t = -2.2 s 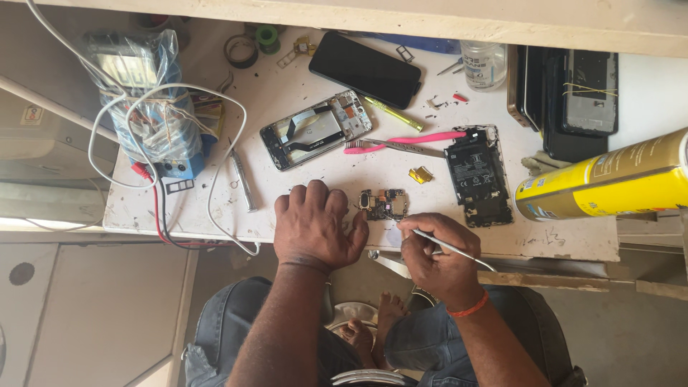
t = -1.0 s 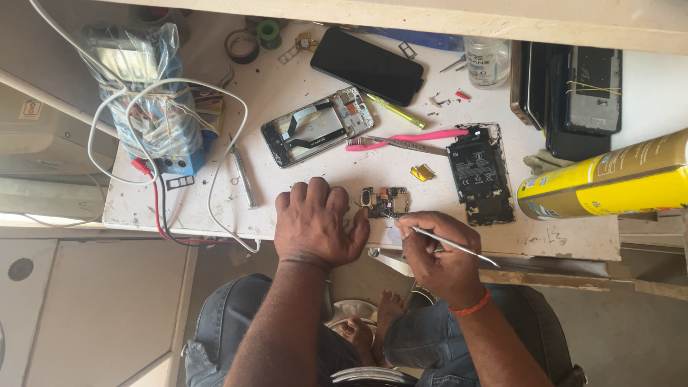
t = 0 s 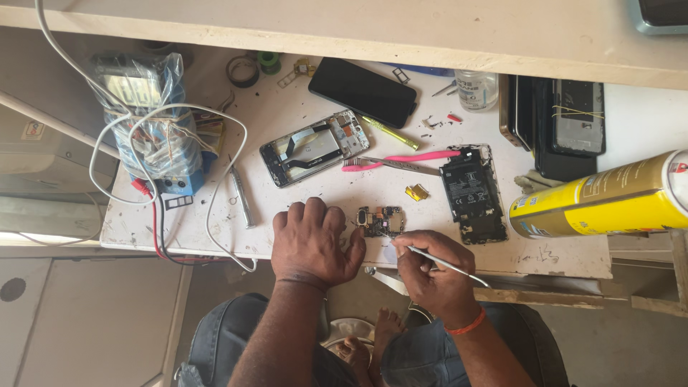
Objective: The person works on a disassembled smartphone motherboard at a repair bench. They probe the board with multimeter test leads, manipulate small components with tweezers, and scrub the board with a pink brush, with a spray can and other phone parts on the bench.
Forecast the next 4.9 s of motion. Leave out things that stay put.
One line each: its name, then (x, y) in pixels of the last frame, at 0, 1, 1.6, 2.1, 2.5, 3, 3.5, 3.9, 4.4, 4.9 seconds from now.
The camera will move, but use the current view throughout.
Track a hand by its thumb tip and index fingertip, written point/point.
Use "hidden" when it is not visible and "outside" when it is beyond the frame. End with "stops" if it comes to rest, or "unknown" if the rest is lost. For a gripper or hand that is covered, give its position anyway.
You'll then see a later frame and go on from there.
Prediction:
left hand: (359, 235)/(336, 227) (358, 235)/(335, 226) (358, 235)/(335, 227) (358, 234)/(337, 227) (358, 234)/(336, 225) (362, 239)/(356, 200) stops
right hand: (402, 249)/(400, 242) (404, 249)/(401, 242) (406, 247)/(404, 242) (411, 244)/(408, 238) (414, 242)/(409, 235) (414, 242)/(416, 234) stops

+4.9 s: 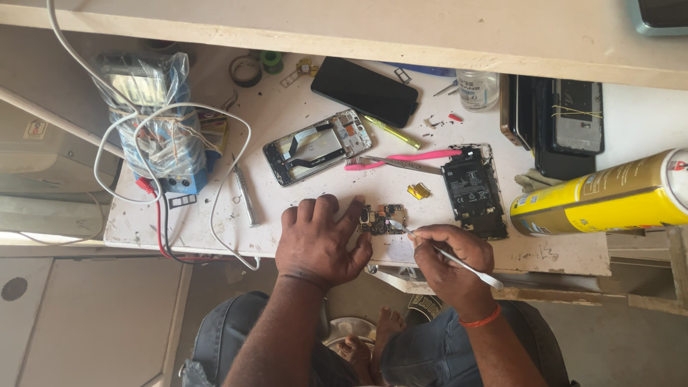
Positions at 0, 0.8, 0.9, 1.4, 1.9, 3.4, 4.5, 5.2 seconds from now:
thin metal pry tool: (445, 254) (448, 253) (444, 253) (442, 259) (437, 269) (442, 266) (445, 265) (438, 262)
right hand: (419, 240)/(420, 234) (422, 241)/(422, 234) (414, 242)/(416, 234) (419, 250)/(418, 243) (405, 257)/(403, 249) (416, 246)/(416, 236) (415, 250)/(416, 243) (415, 239)/(412, 227)

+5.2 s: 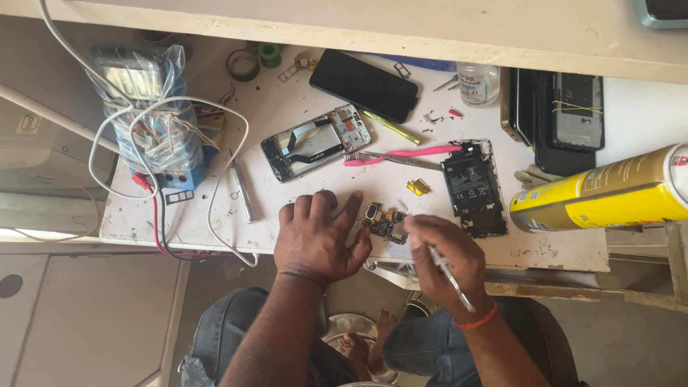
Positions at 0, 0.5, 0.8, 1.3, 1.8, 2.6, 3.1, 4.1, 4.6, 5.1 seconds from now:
thin metal pry tool: (437, 258) (428, 253) (413, 244) (409, 238) (412, 239) (426, 259) (425, 256) (421, 255) (422, 258) (433, 259)
small smartphone motherboard: (386, 223) (384, 214) (380, 210) (382, 201) stops
left hand: (365, 234)/(358, 194) (368, 233)/(358, 194) (368, 235)/(360, 193) (366, 227)/(359, 188) (365, 220)/(367, 184) stops
right hand: (414, 236)/(411, 223) (406, 237)/(404, 219) (403, 229)/(396, 212) (402, 235)/(396, 208) (405, 231)/(399, 206) (404, 235)/(407, 230) (403, 235)/(406, 230) (402, 239)/(403, 224) (399, 236)/(399, 227) (410, 236)/(412, 234)

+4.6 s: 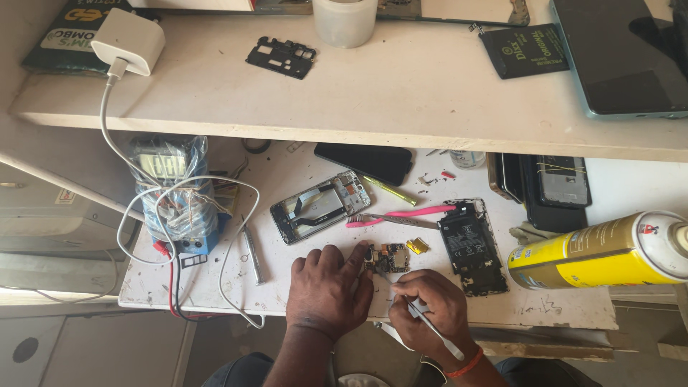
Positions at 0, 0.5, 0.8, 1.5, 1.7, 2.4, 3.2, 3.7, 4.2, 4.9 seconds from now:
thin metal pry tool: (424, 318) (435, 320) (430, 319) (443, 306) (446, 303) (452, 301) (461, 294) (457, 293) (437, 303) (443, 300)
right hand: (400, 296)/(400, 287) (411, 296)/(413, 293) (405, 296)/(408, 292) (417, 280)/(419, 272) (421, 277)/(423, 270) (432, 278)/(431, 275) (435, 277)/(435, 274) (432, 274)/(430, 266) (413, 280)/(410, 272) (422, 276)/(420, 270)

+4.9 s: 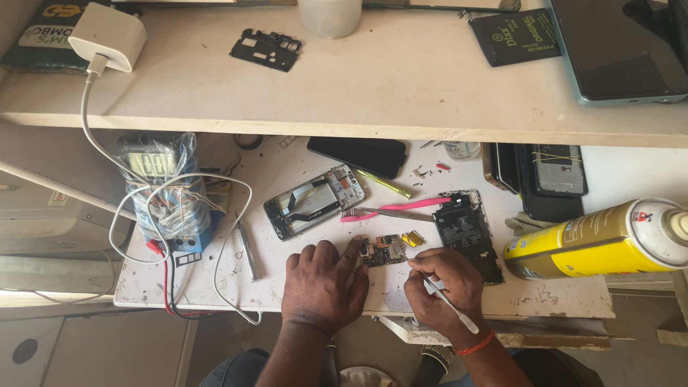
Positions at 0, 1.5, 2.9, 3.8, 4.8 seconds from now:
right hand: (417, 269)/(415, 263) (424, 286)/(422, 282) (422, 283)/(421, 281) (411, 286)/(409, 280) (420, 286)/(420, 284)

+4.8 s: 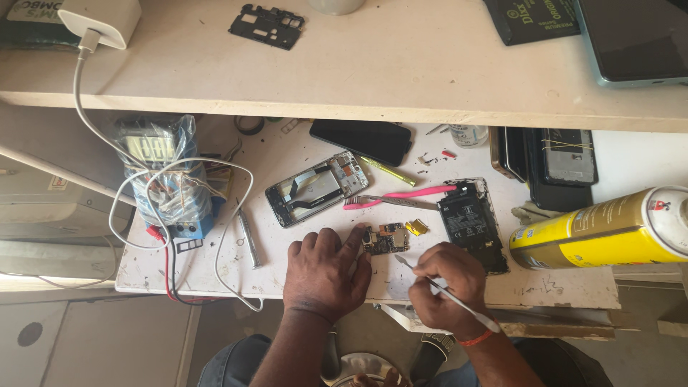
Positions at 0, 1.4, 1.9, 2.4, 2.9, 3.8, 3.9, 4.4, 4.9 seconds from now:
thin metal pry tool: (446, 292) (449, 276) (454, 271) (449, 269) (446, 272) (453, 239) (439, 241) (447, 222) (454, 213)
left hand: (365, 260)/(362, 224) (364, 260)/(361, 225) (365, 259)/(362, 225) (364, 260)/(361, 225) (364, 261)/(362, 225) (352, 258)/(346, 213) (351, 257)/(345, 212) (357, 260)/(345, 218) (359, 259)/(346, 219)
right hand: (423, 275)/(424, 272) (427, 251)/(432, 235) (436, 242)/(437, 225) (430, 243)/(428, 231) (433, 243)/(430, 226) (445, 218)/(447, 199) (447, 220)/(452, 187) (438, 235)/(458, 252) (388, 253)/(390, 219)

